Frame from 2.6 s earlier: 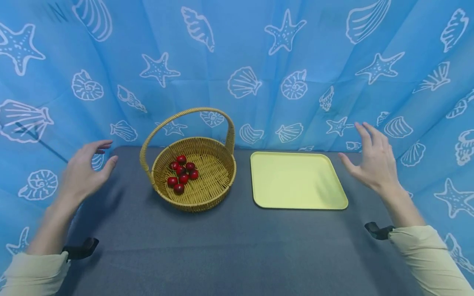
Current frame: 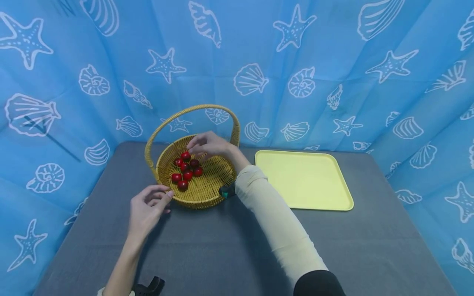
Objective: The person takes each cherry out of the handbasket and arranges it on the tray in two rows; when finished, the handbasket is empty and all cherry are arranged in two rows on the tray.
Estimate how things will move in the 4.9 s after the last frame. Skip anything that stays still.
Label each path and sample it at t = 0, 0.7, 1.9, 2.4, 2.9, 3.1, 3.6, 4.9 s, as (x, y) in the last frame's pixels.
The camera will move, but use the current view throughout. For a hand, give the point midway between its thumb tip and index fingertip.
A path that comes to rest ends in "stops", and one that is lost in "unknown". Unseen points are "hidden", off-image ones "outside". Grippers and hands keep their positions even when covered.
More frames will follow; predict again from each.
red cherry: (195, 164) (194, 163) (190, 154) (195, 149) (216, 148) (228, 146) (261, 148) (271, 159)
right hand: (193, 150) (198, 161) (195, 154) (199, 149) (220, 149) (232, 148) (265, 150) (274, 161)

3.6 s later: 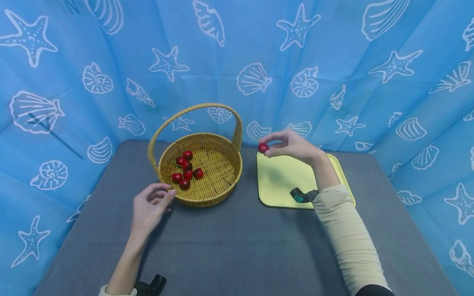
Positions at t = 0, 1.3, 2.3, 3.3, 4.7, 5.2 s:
red cherry: (264, 148) (273, 159) stops
right hand: (267, 149) (276, 160) (274, 152) (228, 153) (197, 159) (200, 170)

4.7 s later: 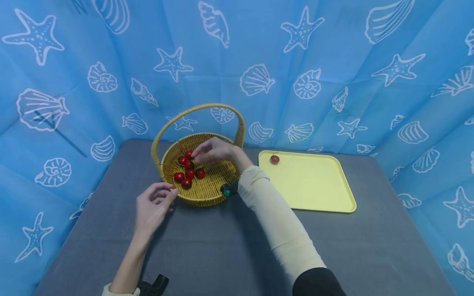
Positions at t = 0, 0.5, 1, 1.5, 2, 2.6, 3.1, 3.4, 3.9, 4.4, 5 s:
dark red cherry: (200, 173) (201, 173) (202, 173) (202, 166) (206, 158) (233, 149) (265, 142) (279, 143) (295, 147) (297, 154) (294, 161)
right hand: (200, 159) (202, 170) (204, 173) (204, 166) (209, 158) (237, 150) (269, 143) (283, 145) (296, 148) (300, 155) (299, 161)

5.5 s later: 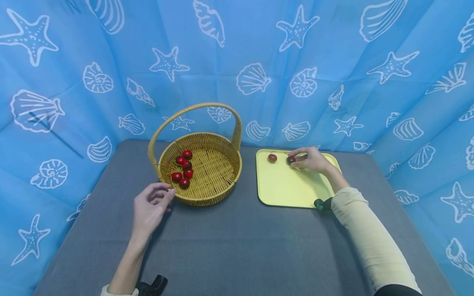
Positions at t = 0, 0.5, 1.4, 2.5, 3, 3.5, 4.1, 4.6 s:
right hand: (295, 161) (296, 160) (283, 150) (229, 155) (206, 155) (194, 153) (194, 158) (190, 160)

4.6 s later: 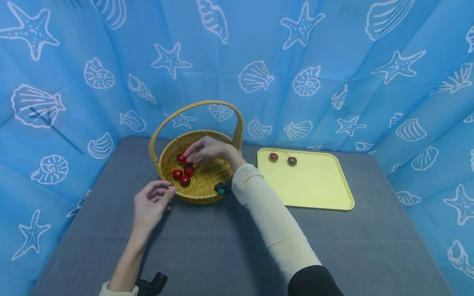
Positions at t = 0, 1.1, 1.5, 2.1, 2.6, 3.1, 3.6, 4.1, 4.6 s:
red cherry: (189, 172) (188, 176) (188, 174) (197, 157) (218, 151) (262, 143) (299, 146) (317, 151) (315, 157)
right hand: (191, 159) (194, 173) (194, 171) (200, 157) (221, 151) (265, 148) (302, 147) (317, 152) (318, 158)

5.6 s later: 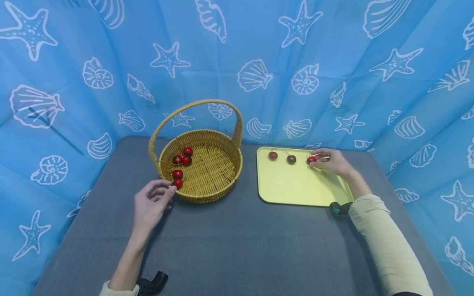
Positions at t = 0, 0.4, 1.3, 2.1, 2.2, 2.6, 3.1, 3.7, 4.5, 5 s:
right hand: (315, 159) (317, 159) (313, 158) (310, 147) (305, 146) (286, 144) (257, 148) (218, 149) (197, 148) (195, 149)

